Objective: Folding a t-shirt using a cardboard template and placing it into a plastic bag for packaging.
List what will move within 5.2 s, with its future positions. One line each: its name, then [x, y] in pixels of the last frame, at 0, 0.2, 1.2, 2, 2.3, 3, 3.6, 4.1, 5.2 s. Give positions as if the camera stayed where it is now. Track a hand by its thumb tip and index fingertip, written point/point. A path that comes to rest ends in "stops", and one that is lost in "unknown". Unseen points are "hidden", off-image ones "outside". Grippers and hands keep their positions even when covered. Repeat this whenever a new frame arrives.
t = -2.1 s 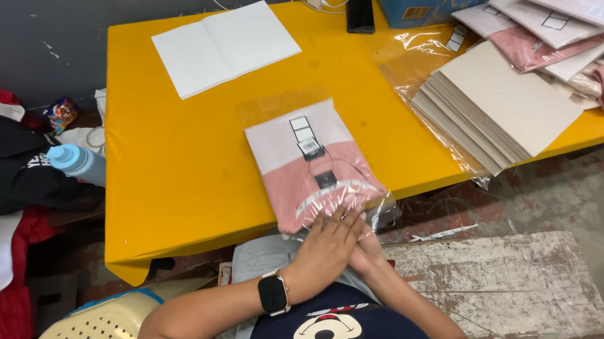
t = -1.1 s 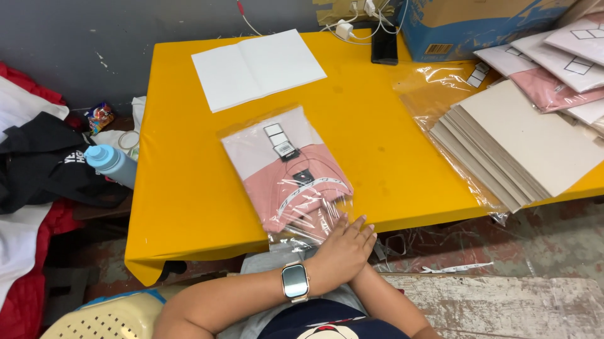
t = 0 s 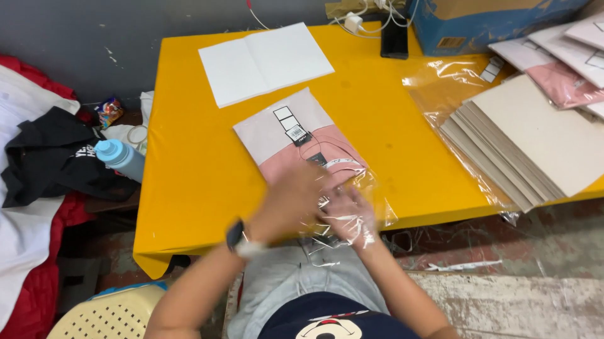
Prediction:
folded pink and white t-shirt: [297, 143] [304, 157] [316, 189] [317, 186] [288, 161] [269, 132] [267, 128] [315, 143] [306, 145]
clear plastic bag: [313, 169] [321, 179] [314, 172] [315, 169] [303, 151] [287, 140] [285, 139] [279, 139] [259, 133]
left hand: [320, 190]/[321, 179] [242, 130]/[232, 118] [275, 156]/[281, 140] [304, 207]/[311, 173] [301, 182]/[306, 160] [340, 187]/[342, 181] [214, 112]/[208, 115] [203, 99]/[197, 98] [337, 197]/[336, 197]
right hand: [359, 189]/[335, 176] [429, 200]/[383, 187] [365, 154]/[358, 142] [412, 132]/[411, 127] [420, 159]/[418, 155] [363, 189]/[359, 186] [304, 163]/[295, 148] [378, 177]/[364, 166] [356, 206]/[353, 201]

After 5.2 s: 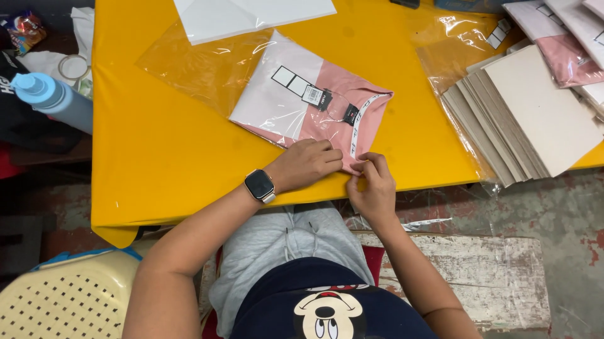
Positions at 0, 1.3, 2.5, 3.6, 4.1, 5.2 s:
folded pink and white t-shirt: [310, 104] [310, 103] [311, 106] [313, 111] [309, 107] [338, 159]
clear plastic bag: [250, 83] [251, 81] [255, 89] [313, 104] [323, 122] [329, 143]
left hand: [337, 166]/[335, 165] [337, 169]/[335, 168] [333, 172]/[337, 169] [398, 203]/[410, 154] [371, 219]/[401, 205] [314, 149]/[298, 119]
right hand: [356, 176]/[354, 170] [356, 172]/[355, 172] [359, 178]/[357, 173] [362, 142]/[351, 128] [378, 145]/[349, 128] [374, 119]/[367, 100]

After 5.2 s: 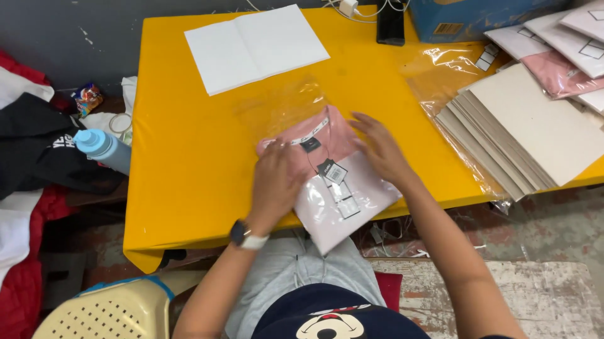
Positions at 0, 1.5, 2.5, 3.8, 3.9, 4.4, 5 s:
folded pink and white t-shirt: [328, 177] [305, 109] stops
clear plastic bag: [317, 162] [314, 130] [310, 133] [310, 137] [310, 137] [310, 135] [313, 133]
left hand: [305, 169]/[291, 144] [267, 165]/[276, 161] [304, 168]/[300, 139] [246, 140]/[249, 126] [248, 149]/[252, 144] [289, 185]/[287, 174] [275, 149]/[270, 150]
right hand: [358, 139]/[352, 123] [375, 146]/[366, 143] [286, 217]/[287, 214] [435, 181]/[434, 175] [413, 167]/[414, 163] [447, 196]/[452, 197] [295, 182]/[290, 178]

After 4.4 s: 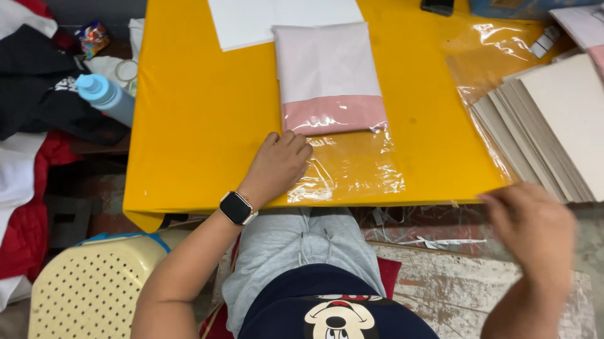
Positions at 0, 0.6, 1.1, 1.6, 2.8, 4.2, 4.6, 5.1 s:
folded pink and white t-shirt: [328, 79] [328, 79] [333, 82] [332, 84] [331, 121] stops
clear plastic bag: [334, 111] [338, 110] [338, 113] [336, 112] [334, 119] stops
left hand: [303, 163]/[303, 151] [293, 123]/[287, 122] [300, 131]/[286, 115] [297, 130]/[284, 115] [297, 156]/[309, 131] [285, 146]/[287, 154] [279, 141]/[282, 148] [279, 140]/[280, 143]
right hand: [476, 199]/[482, 200] [310, 162]/[305, 156] [316, 148]/[323, 150] [309, 139]/[317, 146] [396, 158]/[378, 151] [395, 137]/[383, 150] [395, 134]/[385, 149] [397, 129]/[387, 143]

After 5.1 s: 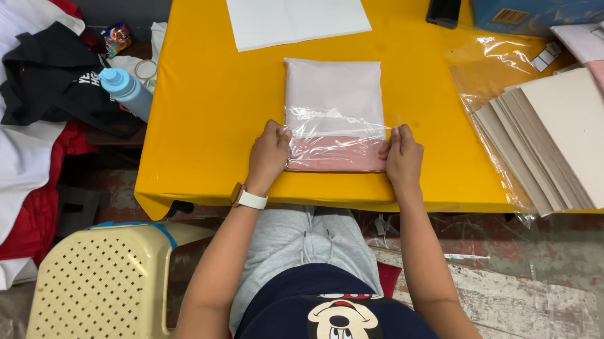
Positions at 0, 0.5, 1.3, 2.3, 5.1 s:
clear plastic bag: [334, 117] [334, 116] [336, 118] [329, 125] [304, 103]
left hand: [283, 133]/[285, 136] [286, 134]/[286, 138] [334, 132]/[324, 100] [334, 143]/[333, 89] [288, 136]/[293, 131]
right hand: [398, 129]/[387, 143] [386, 129]/[384, 140] [386, 134]/[386, 137] [330, 108]/[328, 87] unknown

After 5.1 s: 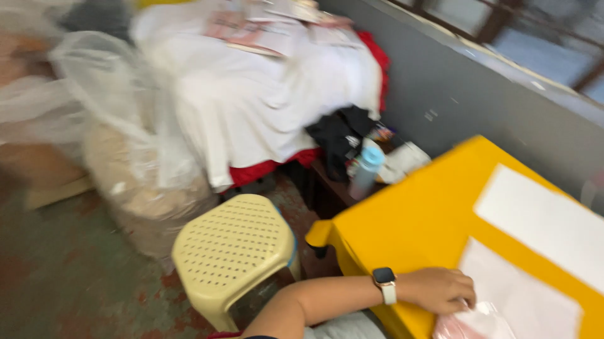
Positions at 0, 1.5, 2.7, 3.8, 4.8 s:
clear plastic bag: [508, 303] [516, 313] [508, 311] [502, 305] [489, 298]
left hand: [465, 308]/[471, 308] outside/[505, 333] outside/[501, 328] outside/[498, 327] [500, 292]/[504, 269]

